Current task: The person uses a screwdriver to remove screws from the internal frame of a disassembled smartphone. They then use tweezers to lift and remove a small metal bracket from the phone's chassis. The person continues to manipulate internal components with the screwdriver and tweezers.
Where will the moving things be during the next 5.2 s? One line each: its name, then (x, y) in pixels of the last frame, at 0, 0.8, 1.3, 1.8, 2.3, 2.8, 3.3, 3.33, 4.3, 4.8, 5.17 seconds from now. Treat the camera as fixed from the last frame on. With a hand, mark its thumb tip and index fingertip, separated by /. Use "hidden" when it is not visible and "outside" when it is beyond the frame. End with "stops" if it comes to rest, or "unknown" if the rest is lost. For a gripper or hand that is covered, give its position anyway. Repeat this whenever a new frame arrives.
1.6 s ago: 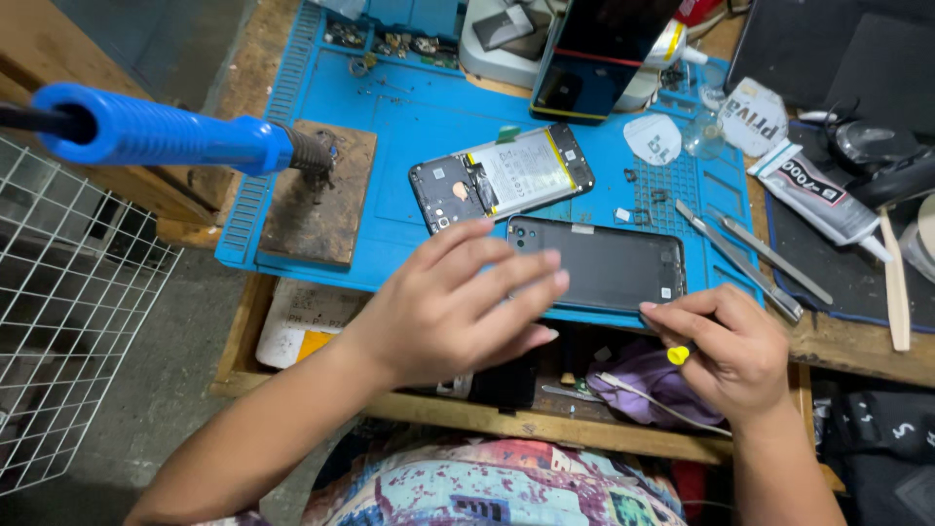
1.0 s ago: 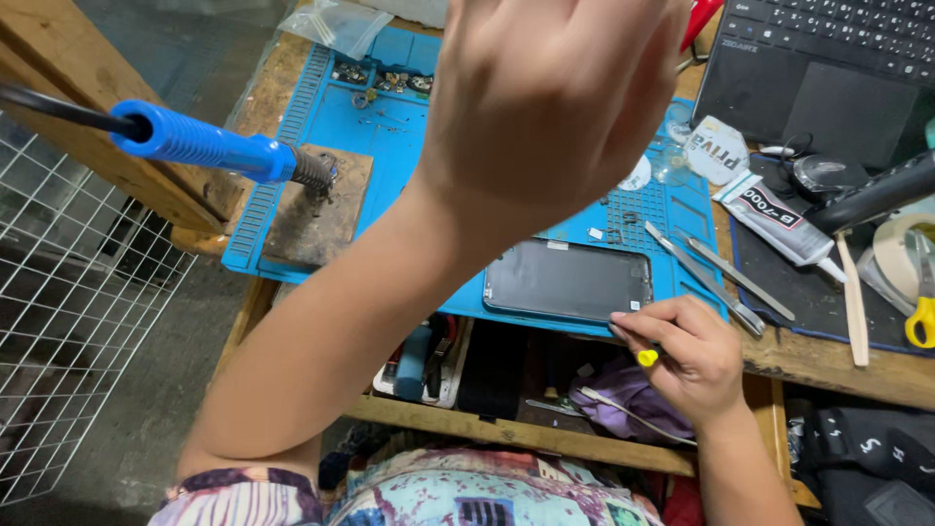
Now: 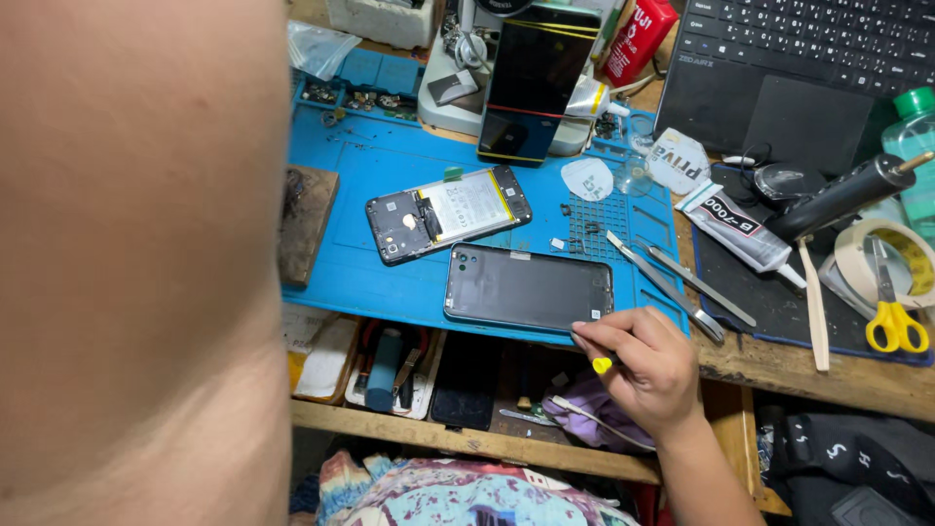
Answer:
black screwdriver with yellow cap: (598, 358) (604, 360) (603, 356) (598, 360) (605, 356) (639, 345) (744, 283) (747, 278) (646, 297) (651, 294) hidden
silver metal tweezers: (704, 288) (704, 288) (704, 288) (704, 288) (704, 288) (704, 288) (704, 288) (704, 288) (704, 288) (691, 244) (608, 268)
left hand: (473, 202)/(481, 203) (448, 199)/(459, 192) (446, 156)/(458, 144) (435, 142)/(446, 128) (458, 212)/(470, 199) (511, 297)/(508, 260) (517, 320)/(513, 251) stops
right hand: (580, 341)/(584, 325) (584, 340)/(587, 326) (583, 338)/(586, 323) (578, 341)/(582, 328) (584, 334)/(588, 322) (617, 320)/(619, 301) (700, 266)/(705, 237) (709, 266)/(714, 238) (660, 296)/(659, 268) (689, 253)/(686, 231) (615, 280)/(603, 252)

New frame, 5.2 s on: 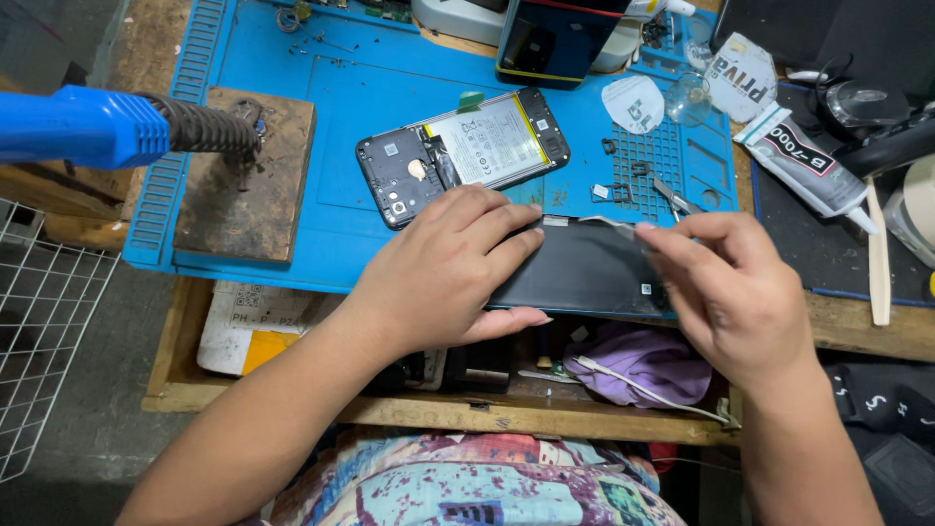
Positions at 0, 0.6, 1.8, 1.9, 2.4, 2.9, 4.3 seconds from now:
silver metal tweezers: (637, 229) (604, 231) (610, 232) (609, 232) (603, 231) stops
right hand: (661, 259)/(653, 228) (634, 251)/(620, 236) (649, 259)/(618, 231) (647, 258)/(615, 230) (643, 255)/(607, 227) (640, 254)/(604, 230) (645, 245)/(610, 224)

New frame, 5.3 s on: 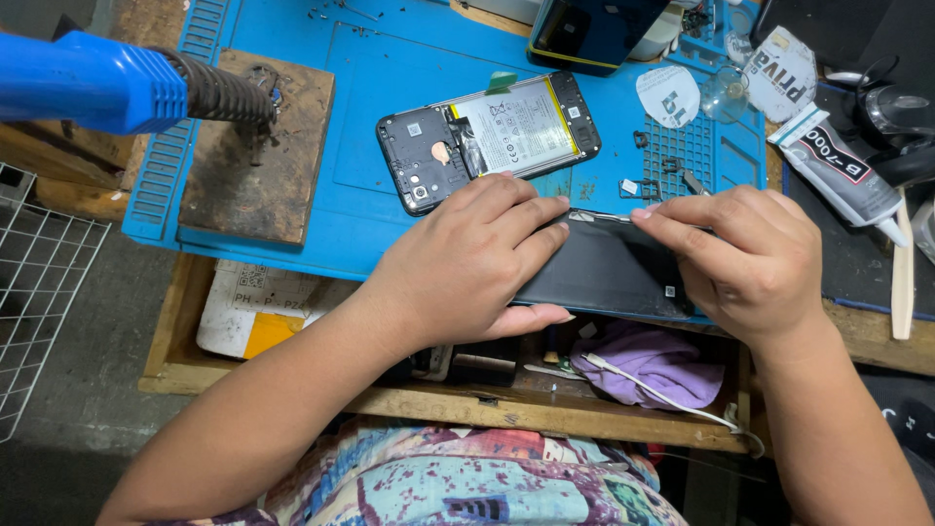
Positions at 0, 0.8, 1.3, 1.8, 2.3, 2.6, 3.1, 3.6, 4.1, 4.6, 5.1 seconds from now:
silver metal tweezers: (625, 218) (622, 217) (631, 219) (647, 228) (681, 243) (663, 277) (644, 299) (629, 318) (647, 337) (800, 232) (777, 213)
small silver metal bracket: (581, 216) (581, 217) (585, 220) (597, 226) (628, 233) (612, 261) (599, 284) (583, 310) (591, 334) (503, 302) (429, 275)
left hand: (560, 320)/(556, 222) (560, 321)/(556, 223) (560, 320)/(556, 222) (561, 318)/(554, 224) (561, 317)/(554, 227) (573, 330)/(561, 226) (560, 293)/(598, 271) (549, 310)/(570, 311) (549, 335)/(574, 331) (556, 346)/(512, 319) (414, 273)/(425, 257)
right hand: (682, 230)/(640, 216) (680, 224)/(636, 211) (696, 223)/(652, 214) (713, 235)/(672, 222) (738, 259)/(702, 238) (716, 286)/(685, 272) (688, 309)/(667, 293) (668, 327)/(648, 307) (683, 346)/(668, 329) (809, 269)/(817, 245) (791, 234)/(790, 208)

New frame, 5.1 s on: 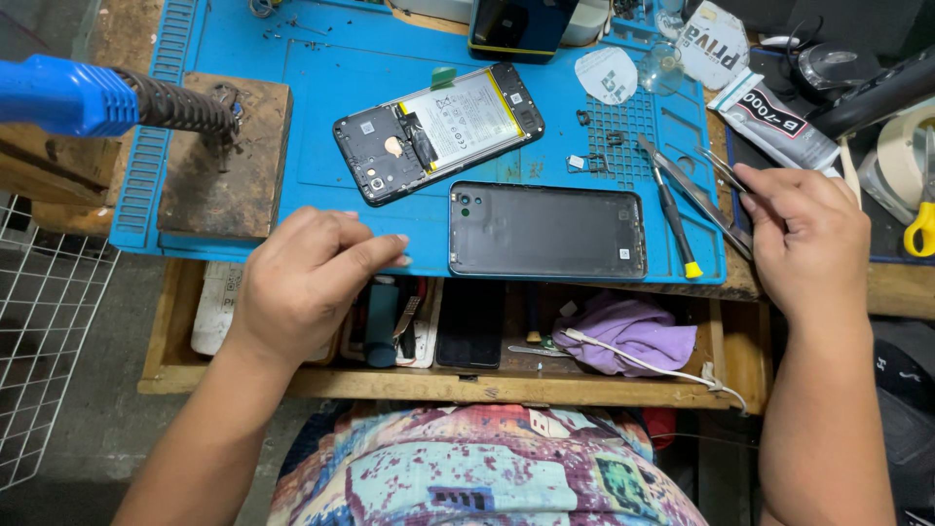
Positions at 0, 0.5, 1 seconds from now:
silver metal tweezers: (732, 177) (761, 213) (761, 213)
left hand: (385, 260)/(392, 242) (362, 251)/(390, 226) (364, 254)/(387, 233)
right hand: (749, 196)/(743, 171) (820, 257)/(821, 227) (593, 338)/(585, 305)

